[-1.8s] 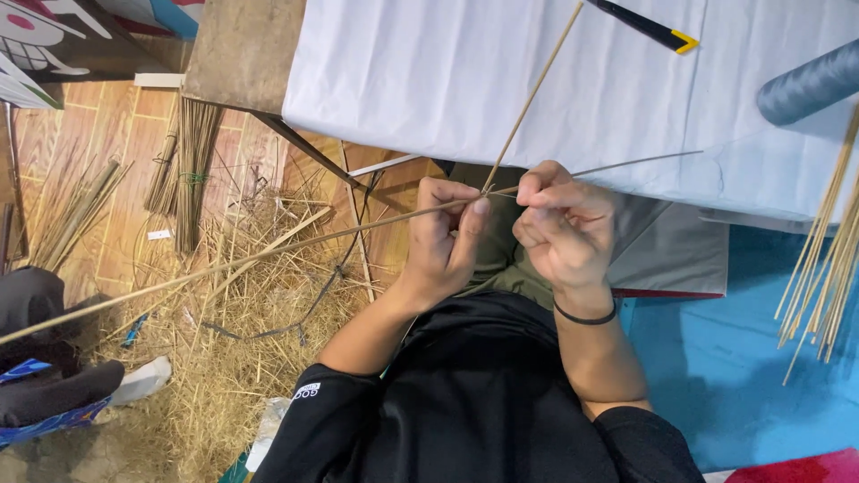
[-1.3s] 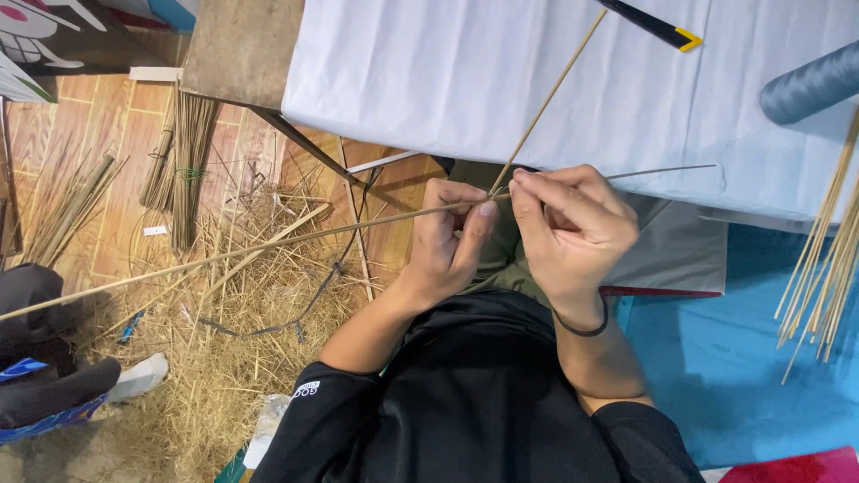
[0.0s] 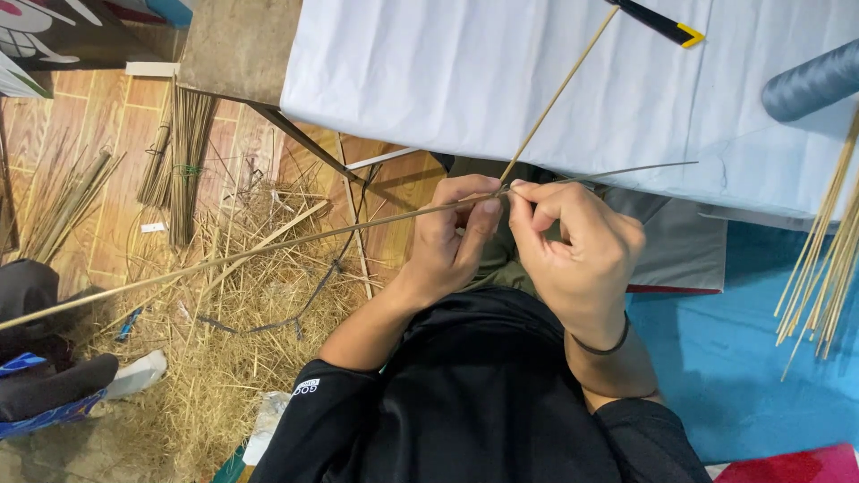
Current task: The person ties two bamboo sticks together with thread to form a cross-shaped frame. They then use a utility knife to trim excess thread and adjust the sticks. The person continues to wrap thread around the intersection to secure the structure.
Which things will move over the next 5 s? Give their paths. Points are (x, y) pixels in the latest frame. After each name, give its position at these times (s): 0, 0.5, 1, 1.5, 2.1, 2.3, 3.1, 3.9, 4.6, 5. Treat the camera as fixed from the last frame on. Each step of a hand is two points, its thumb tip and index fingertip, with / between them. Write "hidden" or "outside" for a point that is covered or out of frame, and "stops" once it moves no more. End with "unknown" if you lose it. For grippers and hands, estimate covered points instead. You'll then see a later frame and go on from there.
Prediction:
bamboo stick cross frame: (498, 192) (497, 194) (489, 187) (487, 184) (415, 105) (381, 96) (413, 130) (421, 146) stops
black and yellow utility knife: (655, 20) (655, 20) (655, 20) (655, 20) (655, 20) (655, 20) (652, 11) (571, 102) (542, 151) (540, 151)
thin grey thread: (506, 189) (508, 193) (535, 211) (552, 222) (479, 180) (451, 173) hidden hidden hidden hidden
left hand: (490, 202)/(495, 182) (490, 204)/(494, 189) (485, 201)/(484, 188) (480, 190)/(478, 180) (410, 111)/(410, 98) (389, 103)/(392, 86) (436, 143)/(428, 119) (442, 166)/(428, 155) stops
right hand: (521, 179)/(539, 233) (528, 182)/(535, 218) (553, 221)/(576, 242) (597, 257)/(651, 315) (513, 221)/(531, 262) (500, 229)/(510, 257) (695, 35)/(698, 18) (595, 105)/(595, 83) (546, 154)/(570, 151) (541, 155)/(565, 148)

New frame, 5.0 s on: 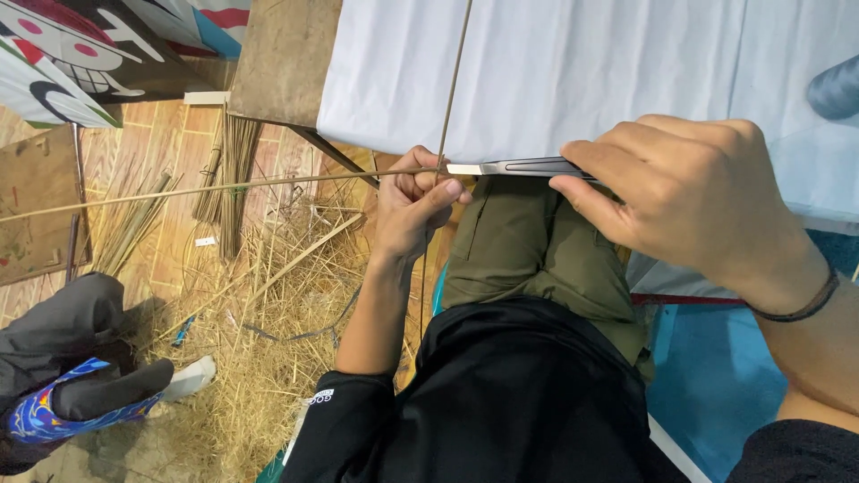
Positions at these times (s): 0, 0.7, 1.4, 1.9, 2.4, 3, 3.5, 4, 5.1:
bamboo stick cross frame: (439, 169) (443, 167) (441, 168) (442, 170) (430, 163) (413, 123) (461, 134) (507, 113) (489, 178)
black and yellow utility knife: (548, 168) (550, 167) (553, 166) (540, 167) (775, 1) (731, 44) stops
left hand: (458, 184)/(442, 176) (465, 191)/(444, 166) (464, 188)/(451, 173) (462, 191)/(444, 173) (468, 186)/(445, 188) (438, 133)/(422, 114) (481, 141)/(461, 126) (499, 140)/(503, 138) (490, 201)/(494, 186)

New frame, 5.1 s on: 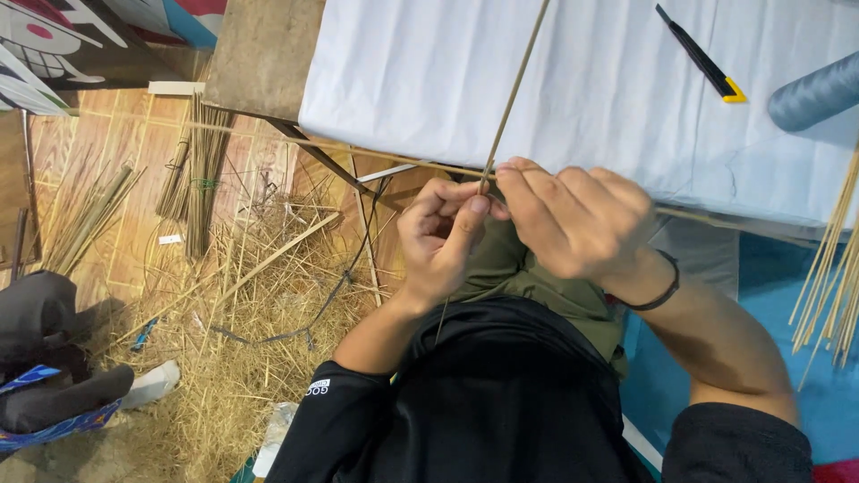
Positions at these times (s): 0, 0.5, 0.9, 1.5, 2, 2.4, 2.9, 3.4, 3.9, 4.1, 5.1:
bamboo stick cross frame: (486, 176) (490, 179) (483, 166) (425, 96) outside outside outside outside outside outside outside
left hand: (483, 199)/(488, 184) (486, 205)/(491, 189) (480, 194)/(486, 182) (424, 125)/(431, 121) outside outside outside outside outside outside outside
right hand: (498, 186)/(499, 175) (514, 176)/(498, 172) (511, 157)/(496, 160) (501, 199)/(506, 191) (490, 343)/(483, 307) (516, 373)/(488, 315) (500, 344)/(484, 299) (500, 335)/(487, 297) (489, 337)/(475, 298) (486, 339)/(473, 300) (634, 453)/(596, 373)

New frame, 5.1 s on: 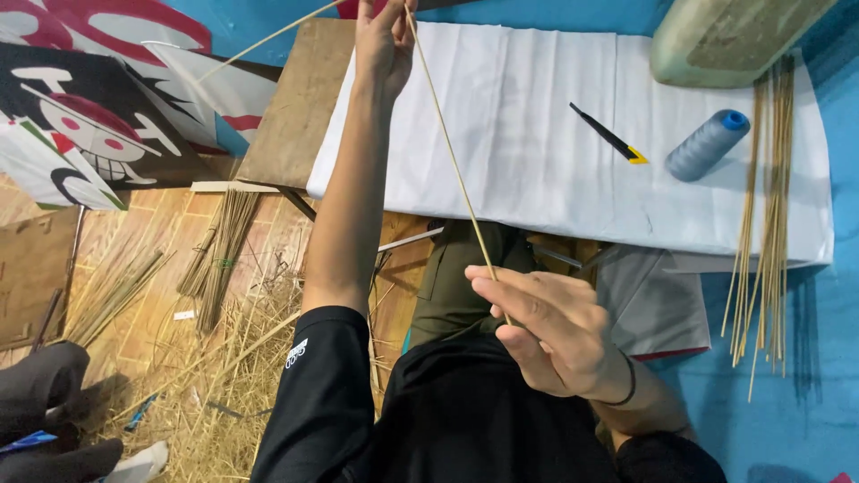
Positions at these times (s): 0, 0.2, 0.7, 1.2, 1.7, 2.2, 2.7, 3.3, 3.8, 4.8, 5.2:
bamboo stick cross frame: (404, 4) outside outside (341, 68) (293, 132) (368, 136) (321, 145) (325, 118) (358, 122) (366, 120) (357, 125)
black and yellow utility knife: (609, 136) (609, 136) (609, 136) (609, 136) (609, 136) (606, 127) (632, 100) (604, 141) (612, 138) stops
left hand: outside outside (396, 3)/outside outside (307, 163)/(296, 161) (382, 165)/(372, 161) (339, 175)/(332, 167) (342, 154)/(336, 146) (373, 156)/(367, 147) (379, 153)/(376, 146) (370, 161)/(366, 150)
right hand: (508, 330)/(484, 283) (513, 321)/(485, 273) (494, 323)/(473, 273) (497, 291)/(493, 276) (550, 265)/(549, 270) (611, 133)/(621, 130) (641, 87)/(620, 98) (623, 148)/(607, 148) (448, 234)/(444, 236) (581, 191)/(583, 193) (648, 170)/(652, 185)

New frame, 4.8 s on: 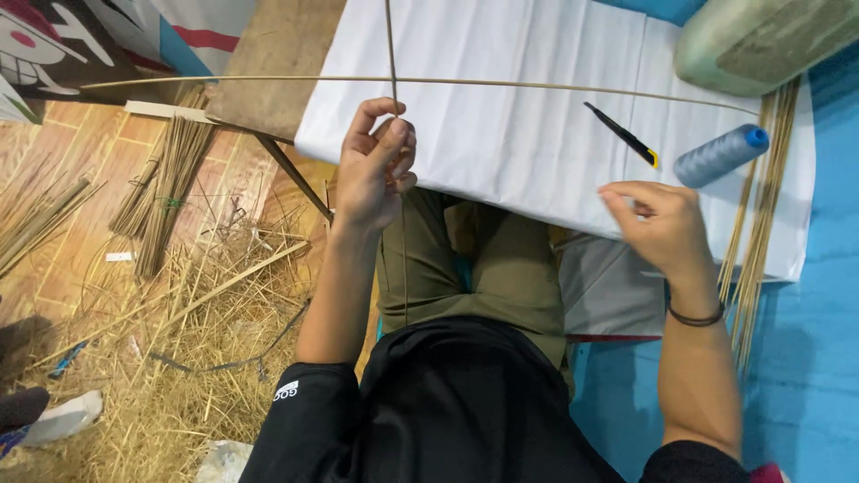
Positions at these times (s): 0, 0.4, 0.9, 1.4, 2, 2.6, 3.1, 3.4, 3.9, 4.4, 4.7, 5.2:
bamboo stick cross frame: (393, 79) (383, 84) (399, 82) (412, 92) (464, 23) (534, 11) (533, 22) (489, 23) (391, 23) (384, 104) (414, 104) (438, 111)
left hand: (405, 123)/(399, 111) (394, 130)/(389, 116) (409, 126)/(403, 115) (419, 135)/(416, 120) (461, 96)/(461, 69) (512, 89)/(518, 60) (508, 93)/(516, 68) (472, 90)/(477, 61) (391, 82)/(390, 57) (382, 149)/(381, 129) (408, 146)/(407, 130) (430, 152)/(432, 137)
right hand: (605, 191)/(605, 192) (657, 171)/(656, 186) (648, 174)/(640, 189) (651, 171)/(648, 200) (649, 174)/(642, 188) (645, 176)/(638, 197) (641, 175)/(633, 185) (640, 175)/(637, 173) (618, 113)/(616, 113) (651, 178)/(638, 183) (623, 207)/(605, 210) (644, 213)/(630, 216)

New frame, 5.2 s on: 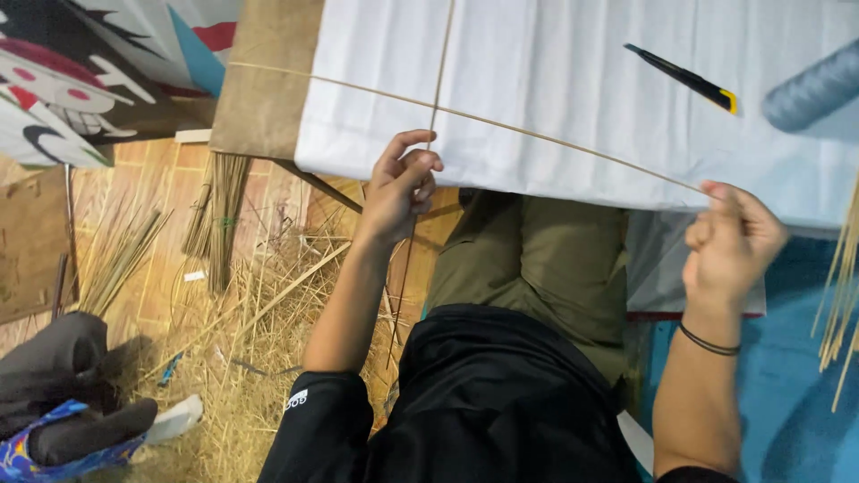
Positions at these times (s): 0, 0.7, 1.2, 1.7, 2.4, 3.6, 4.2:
bamboo stick cross frame: (435, 107) (407, 91) (401, 55) (366, 35) (391, 8) (402, 3) outside
left hand: (433, 157)/(433, 138) (409, 139)/(409, 122) (406, 114)/(402, 91) (370, 88)/(366, 71) (388, 60)/(388, 33) (588, 26)/(579, 34) (591, 13)/(598, 8)
right hand: (722, 187)/(702, 192) (711, 179)/(693, 190) (697, 174)/(685, 179) (701, 116)/(676, 111) (658, 39)/(685, 56) (617, 13)/(611, 20) (611, 29)/(605, 30)

